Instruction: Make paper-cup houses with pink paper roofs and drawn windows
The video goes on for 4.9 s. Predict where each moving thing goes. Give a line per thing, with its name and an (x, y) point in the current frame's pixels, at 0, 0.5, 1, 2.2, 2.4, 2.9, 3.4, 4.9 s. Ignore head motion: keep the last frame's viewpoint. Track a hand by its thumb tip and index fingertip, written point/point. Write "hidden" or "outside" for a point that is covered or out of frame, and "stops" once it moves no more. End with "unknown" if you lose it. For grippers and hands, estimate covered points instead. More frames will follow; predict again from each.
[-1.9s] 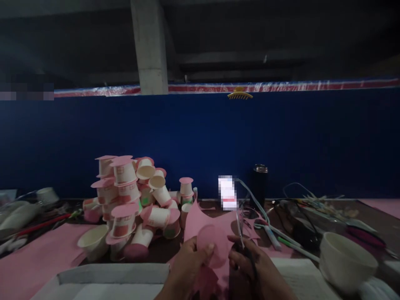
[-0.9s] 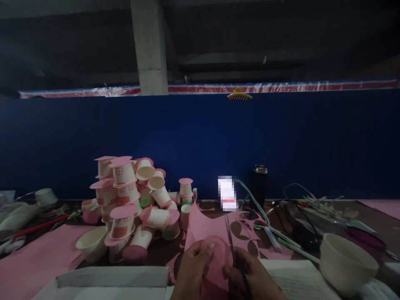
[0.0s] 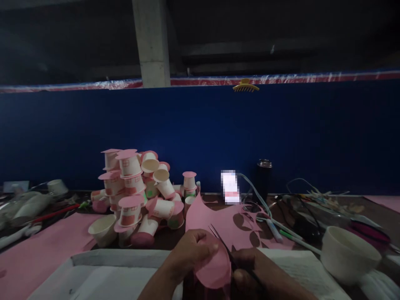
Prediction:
black-handled scissors: (230, 254) (230, 261) (233, 263) (232, 262) (231, 263) (235, 243) (233, 241) (230, 251)
pink paper circle: (212, 263) (208, 266) (207, 268) (206, 267) (207, 267) (206, 243) (206, 234) (207, 249)
left hand: (220, 246)/(218, 247) (216, 251)/(219, 249) (216, 252)/(219, 251) (214, 253)/(218, 251) (214, 254)/(217, 252) (208, 229)/(207, 228) (204, 223)/(200, 225) (210, 231)/(207, 235)
right hand: (234, 276)/(223, 275) (233, 284)/(222, 275) (232, 286)/(224, 278) (231, 286)/(224, 275) (232, 285)/(226, 277) (229, 251)/(225, 246) (226, 250)/(223, 247) (227, 268)/(222, 260)

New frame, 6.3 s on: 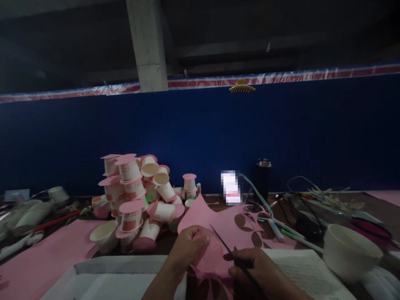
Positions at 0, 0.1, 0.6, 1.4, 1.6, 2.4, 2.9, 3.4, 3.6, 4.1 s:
black-handled scissors: (232, 253) (232, 253) (235, 246) stops
pink paper circle: (209, 252) (209, 252) (210, 239) (208, 229) stops
pink paper sheet with cut-outs: (217, 222) (217, 222) (219, 223) (225, 232) stops
left hand: (211, 236)/(209, 238) (210, 236)/(209, 238) (207, 229)/(204, 230) (202, 224)/(200, 224) (202, 223)/(200, 225) (203, 226)/(201, 225) stops
right hand: (232, 270)/(227, 268) (231, 270)/(227, 266) (229, 256)/(225, 249) (228, 258)/(224, 250) (229, 257)/(224, 249) (229, 256)/(224, 249) (228, 256)/(224, 249) (229, 254)/(224, 249) (229, 254)/(225, 249) (230, 252)/(225, 245)

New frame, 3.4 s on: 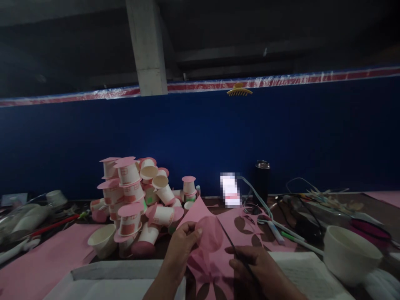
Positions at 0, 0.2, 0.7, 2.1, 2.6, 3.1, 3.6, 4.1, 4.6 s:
black-handled scissors: (234, 249) (235, 249) (236, 247) (236, 245) (236, 248) (235, 247) (239, 243) (238, 240) (239, 237)
pink paper circle: (209, 233) (210, 233) (209, 232) (210, 232) (211, 234) (211, 236) (210, 233) (207, 223) (207, 222)
pink paper sheet with cut-outs: (226, 233) (226, 233) (225, 236) (229, 239) (230, 241) (230, 242) (229, 238) (225, 229) (225, 229)
right hand: (228, 258)/(224, 253) (229, 258)/(225, 252) (230, 255)/(225, 248) (229, 257)/(225, 250) (230, 260)/(226, 252) (231, 260)/(226, 252) (232, 250)/(228, 244) (232, 247)/(229, 243) (233, 245)/(229, 241)

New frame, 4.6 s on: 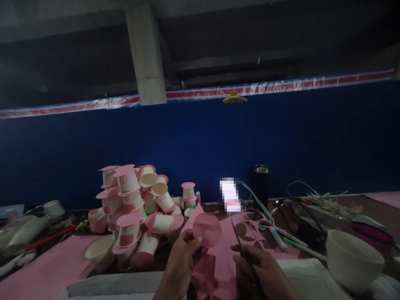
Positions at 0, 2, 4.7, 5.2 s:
black-handled scissors: (240, 245) (239, 258) (226, 268) (225, 266)
pink paper circle: (207, 230) (228, 257) (211, 229) (196, 222)
left hand: (204, 236)/(198, 234) (225, 257)/(224, 256) (203, 237)/(198, 237) (195, 231)/(191, 232)
right hand: (234, 254)/(230, 249) (243, 273)/(236, 254) (231, 284)/(221, 263) unknown

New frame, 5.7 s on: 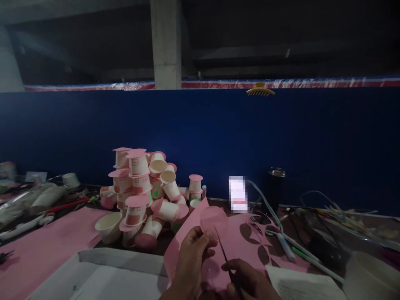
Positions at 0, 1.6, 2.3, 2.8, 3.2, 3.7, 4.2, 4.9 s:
black-handled scissors: (227, 262) (232, 265) (228, 269) (229, 275) (253, 244) (257, 261) (253, 253) (253, 253)
pink paper circle: (214, 223) (216, 225) (209, 230) (210, 232) (210, 234) (232, 265) (228, 271) (233, 278)
right hand: (225, 284)/(222, 272) (228, 277)/(226, 274) (232, 287)/(225, 277) (238, 299)/(228, 287) (260, 262)/(255, 252) (269, 276)/(267, 274) (249, 282)/(232, 264) (245, 274)/(238, 278)

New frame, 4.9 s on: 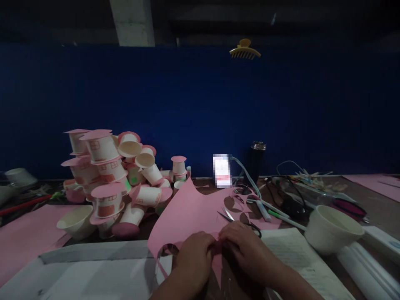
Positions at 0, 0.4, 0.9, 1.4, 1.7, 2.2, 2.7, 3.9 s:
pink paper circle: (217, 247) (217, 240) (220, 238) (220, 238) (220, 237) (215, 238) stops
white and blue glue stick: (263, 211) (263, 211) (267, 207) (260, 204) (239, 224) (225, 239) stops
left hand: (209, 247)/(218, 249) (212, 243)/(215, 247) (212, 239)/(212, 248) (210, 239)/(210, 247) (211, 240)/(210, 247) (213, 236)/(208, 248) (214, 235)/(209, 248) (209, 240)/(209, 249)
right hand: (228, 241)/(222, 245) (226, 236)/(224, 239) (262, 202)/(262, 198) (258, 200)/(256, 206) (236, 222)/(236, 225) (226, 247)/(226, 243) (226, 248)/(219, 244) (223, 243)/(222, 240)

